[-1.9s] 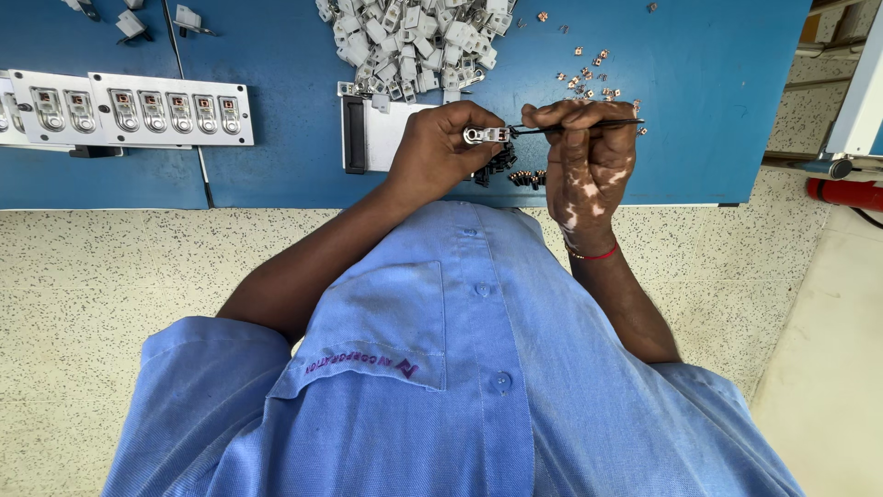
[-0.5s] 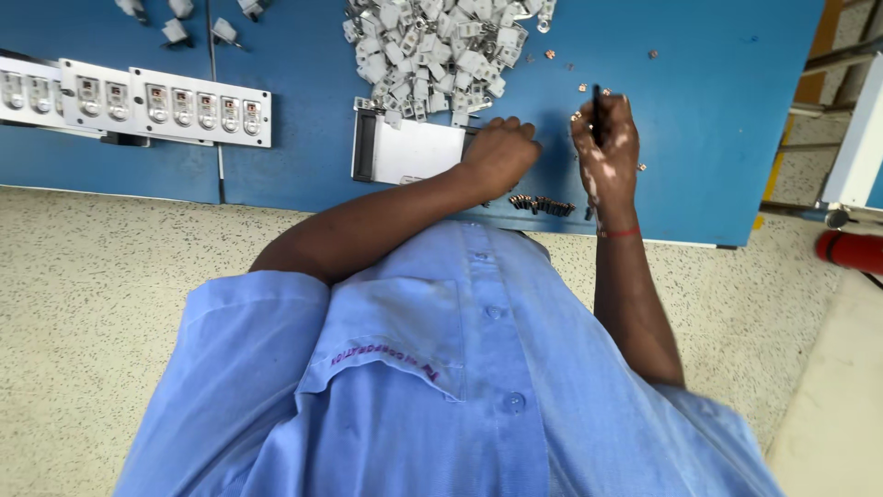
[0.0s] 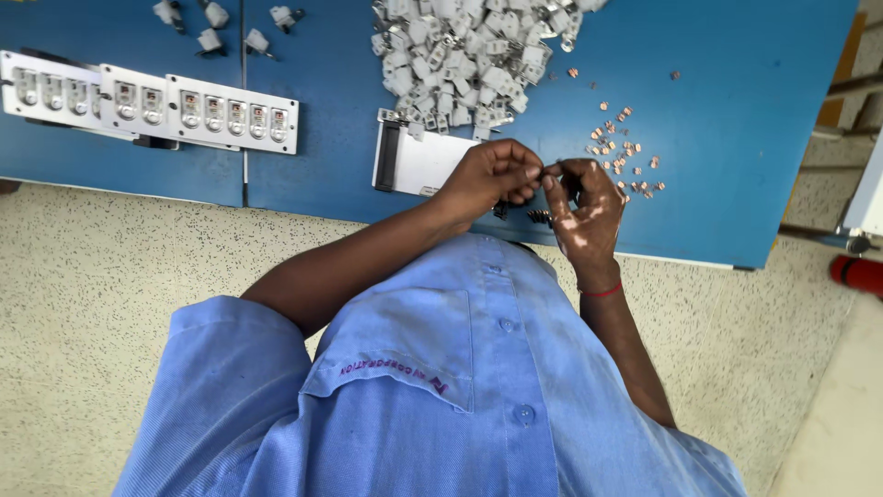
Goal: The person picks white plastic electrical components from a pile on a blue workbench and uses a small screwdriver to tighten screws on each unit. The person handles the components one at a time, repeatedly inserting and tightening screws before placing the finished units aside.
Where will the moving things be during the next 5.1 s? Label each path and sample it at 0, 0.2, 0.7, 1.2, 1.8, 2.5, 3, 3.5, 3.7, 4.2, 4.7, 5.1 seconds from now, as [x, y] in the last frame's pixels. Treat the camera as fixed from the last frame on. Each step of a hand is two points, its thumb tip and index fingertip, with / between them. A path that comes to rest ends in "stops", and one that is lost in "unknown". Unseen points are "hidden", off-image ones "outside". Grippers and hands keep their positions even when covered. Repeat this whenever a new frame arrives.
thin black tweezer-like tool: [568, 186] [551, 194] [517, 202] [508, 223] [519, 238] [490, 286] [506, 260] [510, 234] [520, 237] [523, 191] [586, 124] [598, 146]
white plastic electrical component: hidden hidden hidden hidden hidden hidden [425, 181] [483, 222] [483, 224] [466, 198] [501, 149] [513, 161]
left hand: [532, 169]/[536, 170] [520, 181]/[518, 177] [483, 195]/[482, 187] [481, 211]/[476, 203] [492, 219]/[488, 215] [411, 183]/[421, 170] [409, 197]/[413, 178] [483, 241]/[494, 224] [485, 250]/[496, 227] [477, 221]/[481, 196] [514, 162]/[523, 143] [526, 173]/[534, 155]
right hand: [548, 177]/[557, 170] [528, 189]/[539, 177] [494, 203]/[503, 184] [485, 226]/[493, 202] [496, 240]/[502, 218] [471, 299]/[461, 293] [487, 275]/[485, 261] [500, 237]/[505, 224] [497, 237]/[503, 222] [506, 196]/[509, 184] [574, 129]/[582, 119] [585, 153]/[591, 144]

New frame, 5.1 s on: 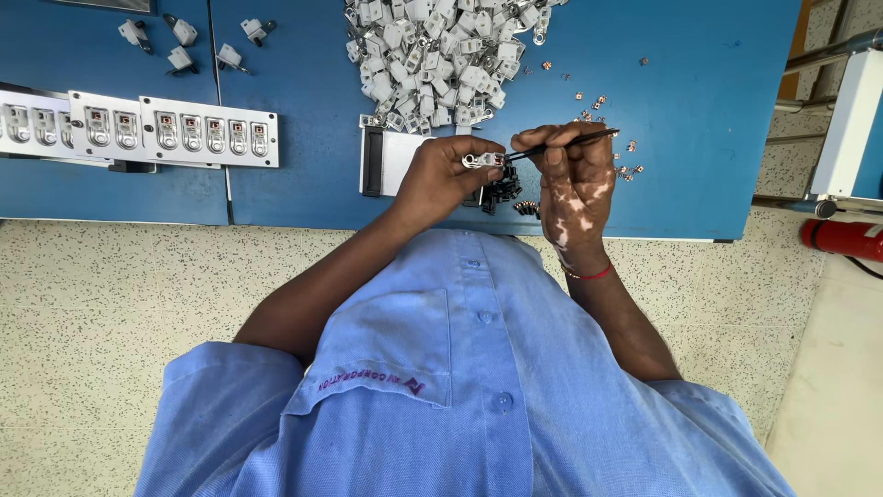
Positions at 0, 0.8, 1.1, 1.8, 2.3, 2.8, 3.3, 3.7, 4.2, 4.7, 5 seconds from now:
thin black tweezer-like tool: [563, 144] [599, 110] [568, 87] [560, 161] [540, 143] [507, 142] [501, 146] [505, 158] [511, 175] [518, 196] [540, 174]
white plastic electrical component: [483, 162] [249, 64] [225, 59] [174, 47] stops
left hand: [497, 174]/[503, 154] [270, 64]/[262, 48] [353, 107]/[332, 89] [364, 159]/[367, 122] [63, 229]/[68, 228] [266, 370]/[271, 382] [260, 359]/[268, 370] [224, 333]/[237, 342] [314, 203]/[313, 199] [470, 164]/[474, 155] [475, 174]/[480, 172]
right hand: [551, 151]/[557, 141] [587, 110]/[588, 109] [571, 107]/[580, 92] [542, 177]/[548, 172] [529, 162]/[530, 164] [500, 165]/[499, 162] [484, 160]/[487, 157] [464, 220]/[463, 200] [504, 266]/[477, 242] [509, 207]/[508, 209] [525, 187]/[530, 185]

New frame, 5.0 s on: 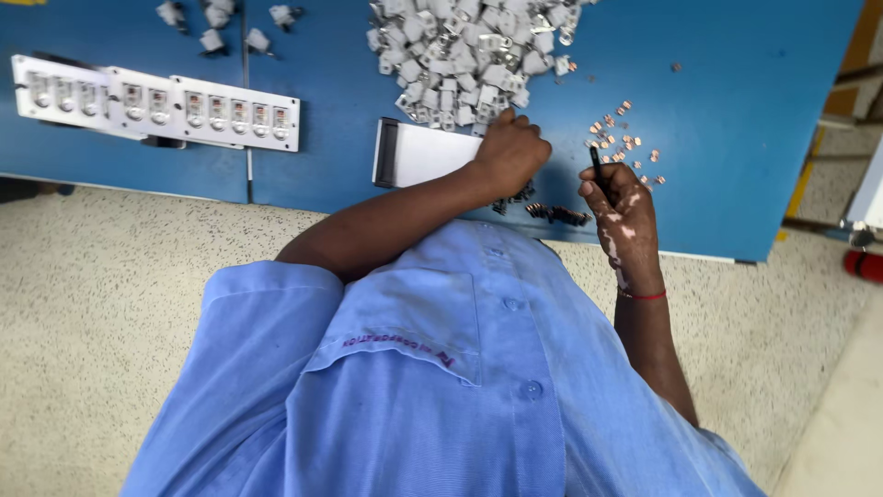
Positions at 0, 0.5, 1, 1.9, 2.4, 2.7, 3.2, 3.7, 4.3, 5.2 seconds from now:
thin black tweezer-like tool: [597, 168] [589, 167] [578, 179] [565, 198] [564, 214] [575, 234] [567, 263] [576, 219] [559, 167] [552, 157]
left hand: [522, 162]/[528, 160] [529, 171]/[536, 170] [529, 197]/[540, 184] [523, 222]/[522, 205] [523, 229]/[519, 214] [515, 219]/[506, 207] [455, 139]/[463, 122] [451, 110]/[478, 105] [511, 173]/[518, 150] [521, 171]/[528, 151]
right hand: [579, 181]/[584, 179] [565, 179]/[574, 173] [564, 191]/[567, 178] [546, 210]/[545, 198] [549, 217]/[550, 204] [555, 240]/[550, 237] [538, 275]/[538, 262] [549, 226]/[559, 218] [533, 164]/[544, 153] [558, 165]/[559, 156]

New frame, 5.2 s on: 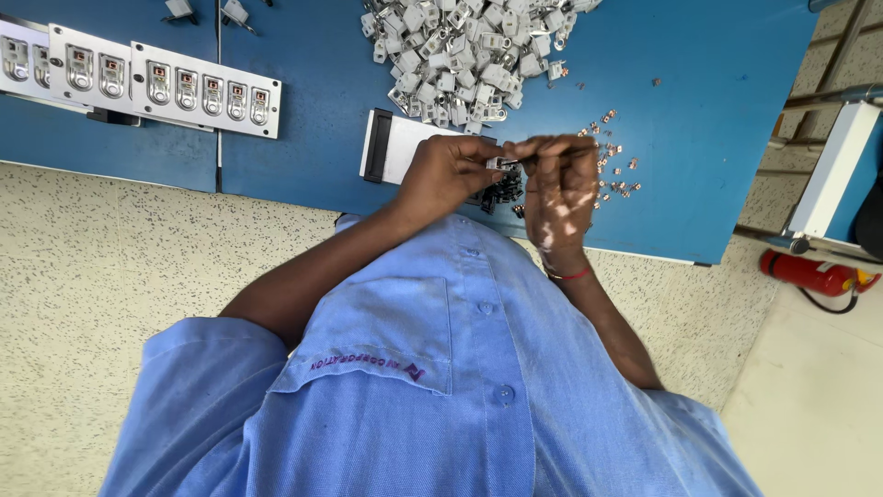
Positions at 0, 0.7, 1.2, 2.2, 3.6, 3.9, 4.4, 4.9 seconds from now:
thin black tweezer-like tool: [531, 157] [592, 117] [596, 159] [554, 141] [559, 145] [553, 159] [605, 136] [550, 166]
white plastic electrical component: [497, 163] [222, 39] stops
left hand: [499, 174]/[505, 155] [379, 83]/[386, 51] [517, 159]/[524, 151] [508, 154]/[503, 142] [505, 155]/[510, 134] [515, 163]/[525, 141] [517, 159]/[525, 136] [498, 157]/[516, 137]
right hand: [537, 165]/[538, 157] [596, 130]/[602, 127] [579, 163]/[584, 157] [525, 157]/[536, 138] [537, 144]/[544, 136] [526, 151]/[538, 140] [589, 138]/[588, 129] [541, 150]/[539, 149]

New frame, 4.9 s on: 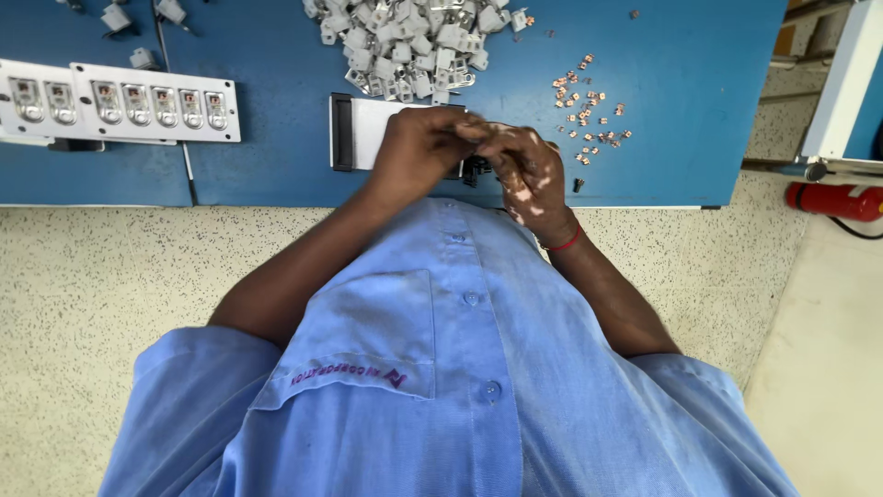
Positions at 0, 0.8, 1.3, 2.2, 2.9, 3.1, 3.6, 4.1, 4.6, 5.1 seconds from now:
thin black tweezer-like tool: [513, 157] [565, 93] [589, 117] [578, 117] [542, 144] [500, 202] [539, 127] [577, 117] [543, 128] [601, 76]
white plastic electrical component: hidden hidden hidden hidden hidden hidden [504, 129] [505, 126] [502, 128] [247, 23]
left hand: [463, 151]/[479, 129] [495, 123]/[500, 113] [504, 127]/[510, 121] [517, 128]/[524, 121] [491, 110]/[480, 89] [464, 43]/[466, 24] [502, 145]/[502, 124] [507, 142]/[515, 118] [507, 143]/[514, 121] [273, 39]/[259, 7]
right hand: [502, 141]/[499, 140] [568, 102]/[576, 97] [564, 119]/[571, 118] [552, 122]/[565, 111] [509, 161]/[515, 155] [488, 209]/[491, 200] [520, 130]/[527, 121] [569, 121]/[573, 113] [548, 131]/[548, 128] [588, 87]/[598, 72]

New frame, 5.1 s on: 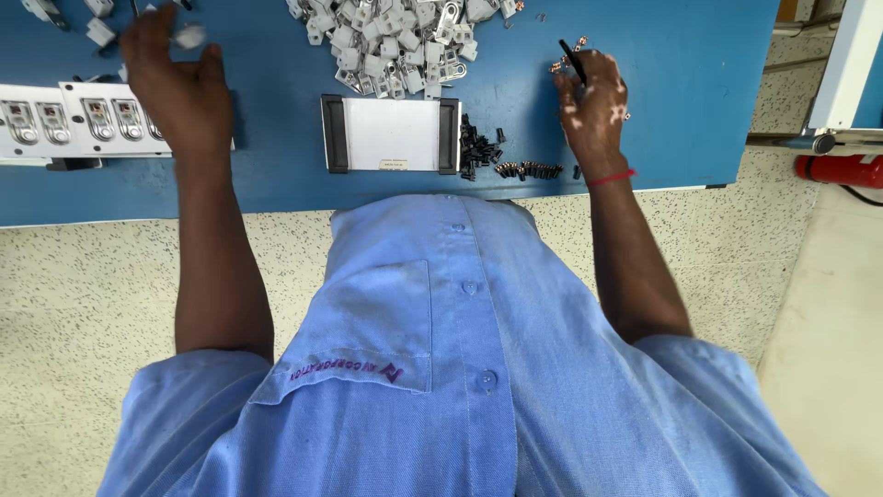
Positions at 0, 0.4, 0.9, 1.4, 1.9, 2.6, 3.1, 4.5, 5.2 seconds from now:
thin black tweezer-like tool: [573, 62] [572, 68] [594, 78] [516, 123] [519, 106] [482, 163] [517, 111] [523, 93] [576, 47]
white plastic electrical component: [189, 36] [93, 57] stops
white plastic electrical component: hidden hidden hidden hidden hidden hidden [442, 74] [252, 11] hidden
small black screw: hidden hidden [503, 109] [459, 122] [478, 122] hidden hidden hidden hidden
left hand: [224, 50]/[204, 16] [490, 133]/[499, 135] [499, 117]/[497, 107] [454, 133]/[458, 122] [471, 129]/[475, 118] [409, 45]/[394, 13] [431, 90]/[434, 72] [245, 35]/[250, 8] [474, 139]/[484, 134]
right hand: [560, 75]/[570, 59] [554, 79]/[563, 74] [575, 84]/[578, 82] [512, 130]/[519, 121] [482, 122]/[507, 100] [459, 186]/[457, 182] [485, 120]/[495, 113] [533, 82]/[527, 79] [549, 60]/[561, 64]

